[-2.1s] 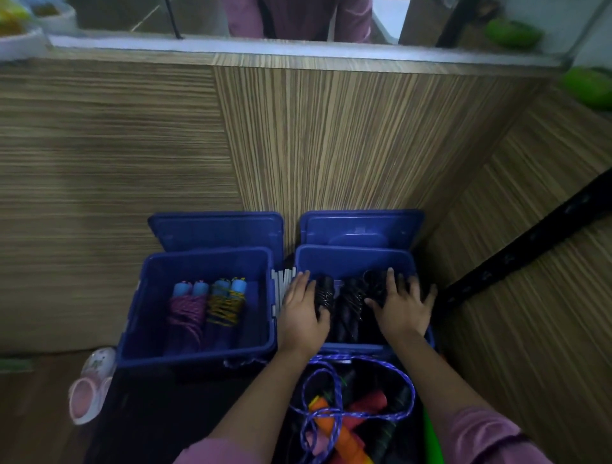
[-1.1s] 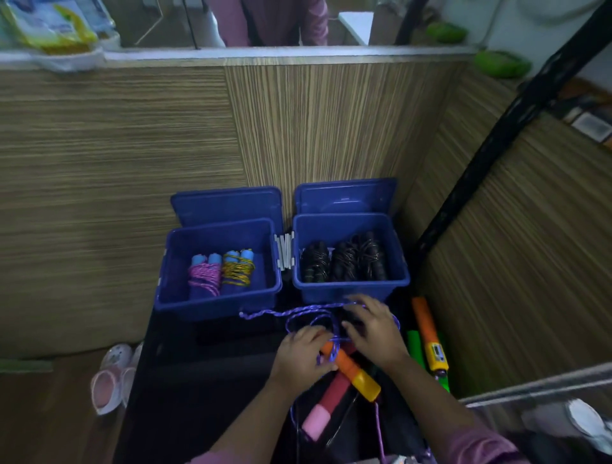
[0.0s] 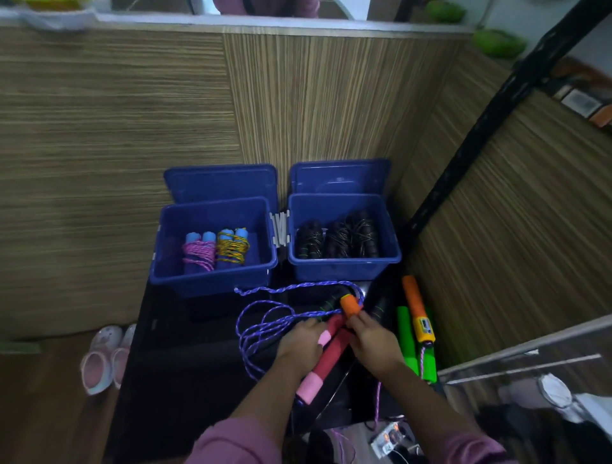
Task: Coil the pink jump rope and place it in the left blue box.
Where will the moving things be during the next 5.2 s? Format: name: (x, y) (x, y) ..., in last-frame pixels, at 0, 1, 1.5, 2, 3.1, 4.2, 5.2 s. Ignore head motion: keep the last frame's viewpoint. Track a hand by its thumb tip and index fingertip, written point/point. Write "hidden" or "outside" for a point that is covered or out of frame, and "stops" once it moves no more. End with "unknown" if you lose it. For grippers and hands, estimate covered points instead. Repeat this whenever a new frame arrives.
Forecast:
pink-handled jump rope with purple cord: (326, 357) (299, 323) (285, 295) (285, 290) (264, 282) (180, 243) (213, 311)
jump rope with orange and yellow handles: (353, 309) (340, 389) stops
left hand: (320, 341)/(326, 323) (294, 332)/(291, 318) (293, 303)/(285, 298) (282, 283)/(272, 283) (267, 303)/(257, 262) (194, 229)/(185, 210) (216, 322)/(221, 266)
right hand: (349, 334)/(345, 317) (307, 317)/(318, 307) (288, 275)/(284, 281) (285, 314)/(279, 283) (299, 268)/(280, 251) (218, 278)/(227, 303) (243, 233)/(257, 242)

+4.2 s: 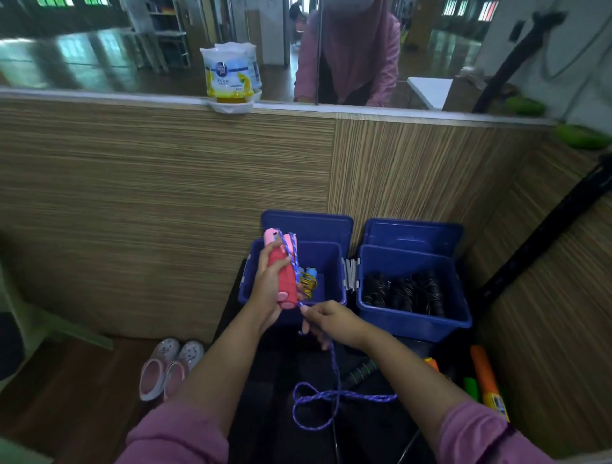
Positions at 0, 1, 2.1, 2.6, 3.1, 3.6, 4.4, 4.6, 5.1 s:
pink-handled jump rope with purple cord: (283, 270) (306, 331) (279, 293) (300, 278) (255, 260) (296, 324) (265, 277) (274, 305) (294, 297)
left hand: (290, 261)/(288, 245) (301, 343)/(310, 295) (280, 299)/(277, 288) (301, 288)/(304, 255) (257, 257)/(243, 254) (294, 328)/(296, 293) (271, 280)/(257, 261) (280, 317)/(275, 293) (303, 308)/(302, 269)
right hand: (301, 306)/(306, 330) (333, 270)/(343, 280) (302, 289)/(306, 295) (331, 283)/(331, 294) (289, 322)/(301, 338) (307, 283)/(314, 287) (296, 319)/(315, 331) (294, 304)/(299, 304) (328, 296)/(324, 302)

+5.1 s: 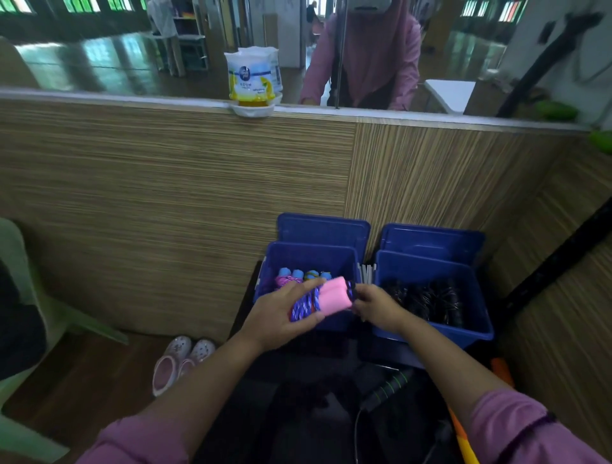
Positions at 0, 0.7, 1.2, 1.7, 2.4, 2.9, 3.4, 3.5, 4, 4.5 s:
pink-handled jump rope with purple cord: (312, 302) (304, 305) (320, 322) (319, 328) (325, 331) (332, 339) (333, 347) (332, 345) (329, 339) (329, 336)
left hand: (321, 314)/(320, 275) (316, 315)/(303, 280) (329, 336)/(320, 301) (329, 341)/(335, 312) (333, 349)/(334, 319) (338, 357)/(347, 323) (339, 362)/(348, 334) (339, 363)/(349, 334) (336, 358)/(343, 324) (337, 350)/(343, 320)
right hand: (345, 302)/(341, 308) (323, 307)/(320, 312) (330, 299)/(331, 306) (331, 310)/(341, 310) (330, 310)/(342, 318) (332, 314)/(334, 317) (333, 324)/(348, 329) (336, 331)/(351, 331) (347, 318)/(348, 322) (345, 318)/(341, 319)

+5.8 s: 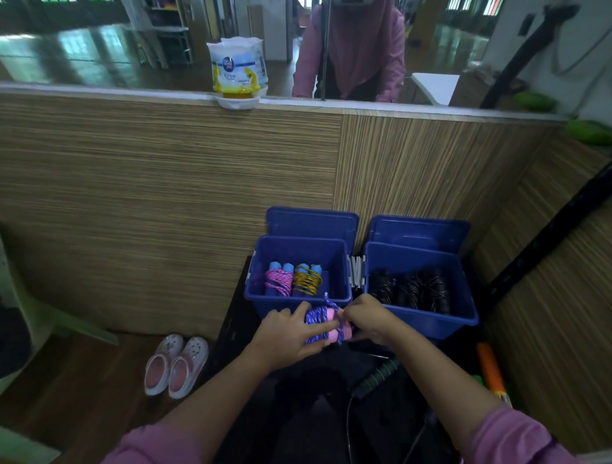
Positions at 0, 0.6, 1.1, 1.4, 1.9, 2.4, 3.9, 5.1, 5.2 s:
pink-handled jump rope with purple cord: (320, 325) (311, 310) (310, 288) (313, 286) (301, 287) (303, 295) (306, 296) (324, 272) (322, 269)
left hand: (328, 343)/(337, 323) (322, 324)/(325, 305) (321, 295)/(315, 270) (326, 295)/(318, 270) (311, 300)/(307, 272) (312, 312)/(310, 277) (323, 287)/(315, 262) (315, 264)/(319, 249) (309, 257)/(314, 247)
right hand: (339, 314)/(340, 322) (332, 299)/(330, 308) (331, 280)/(332, 285) (340, 277)/(338, 281) (333, 272)/(328, 274) (332, 289)/(324, 284) (326, 277)/(324, 278) (314, 274)/(320, 256) (317, 271)/(325, 253)

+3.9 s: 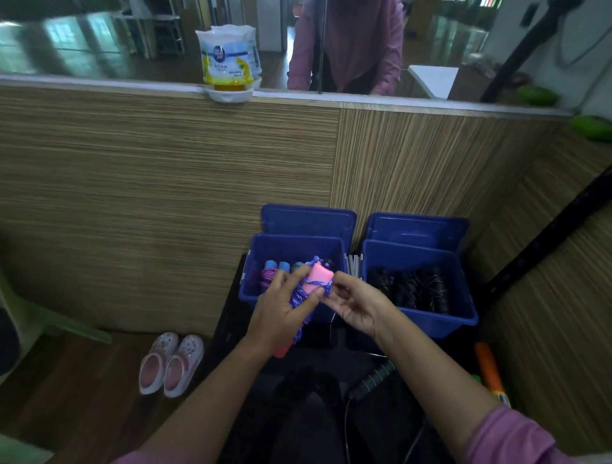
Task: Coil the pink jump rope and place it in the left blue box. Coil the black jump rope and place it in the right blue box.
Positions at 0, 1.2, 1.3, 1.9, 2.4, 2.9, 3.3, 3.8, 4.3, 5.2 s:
pink-handled jump rope with purple cord: (303, 298) (321, 272) (319, 269) (272, 270) stops
black jump rope with green-striped handles: (373, 380) (373, 380) (373, 380) (373, 380) (373, 380) (373, 380) (386, 371) (373, 369) (355, 365) (357, 373)
left hand: (320, 290)/(312, 263) (312, 264)/(316, 248) (305, 257)/(311, 246) (261, 267)/(255, 254) (278, 275)/(273, 266) (379, 357)/(383, 338) (375, 381)/(385, 358) (366, 381)/(381, 358) (351, 382)/(360, 358) (357, 380)/(354, 360)
right hand: (324, 279)/(322, 280) (311, 275)/(317, 256) (314, 271)/(322, 253) (268, 275)/(275, 266) (302, 270)/(305, 267) (405, 311)/(401, 306) (422, 382)/(427, 387) (443, 402)/(441, 389) (416, 405)/(439, 386) (357, 437)/(372, 372)

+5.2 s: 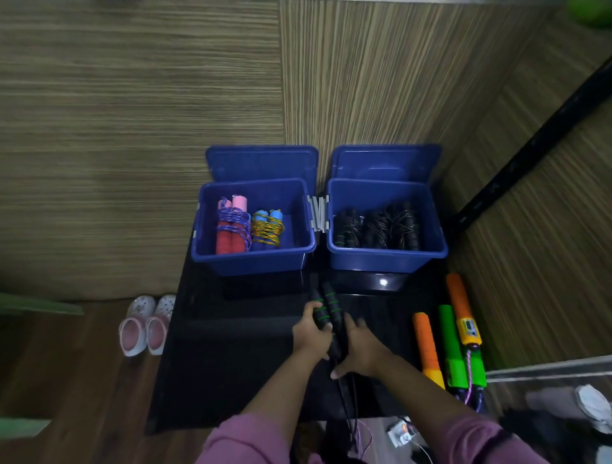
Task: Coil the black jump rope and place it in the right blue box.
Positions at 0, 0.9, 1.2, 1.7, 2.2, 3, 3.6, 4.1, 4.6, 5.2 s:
black jump rope with green-striped handles: (329, 318) (323, 289) (301, 224) (283, 195) (242, 187) (187, 195) (304, 229) (196, 152) (289, 252) (255, 163)
left hand: (329, 325)/(325, 306) (325, 300)/(318, 268) (313, 238)/(297, 216) (292, 206)/(300, 196) (239, 164)/(244, 154) (214, 210)/(220, 193) (280, 238)/(289, 196) (177, 155)/(179, 163) (275, 254)/(271, 217) (241, 169)/(239, 148)
right hand: (331, 377)/(344, 314) (349, 289)/(349, 287) (340, 208)/(342, 223) (314, 167)/(313, 181) (259, 224)/(261, 250) (318, 218)/(339, 234) (322, 206)/(323, 219) (261, 259)/(266, 270) (293, 200)/(293, 211) (282, 215)/(275, 234)

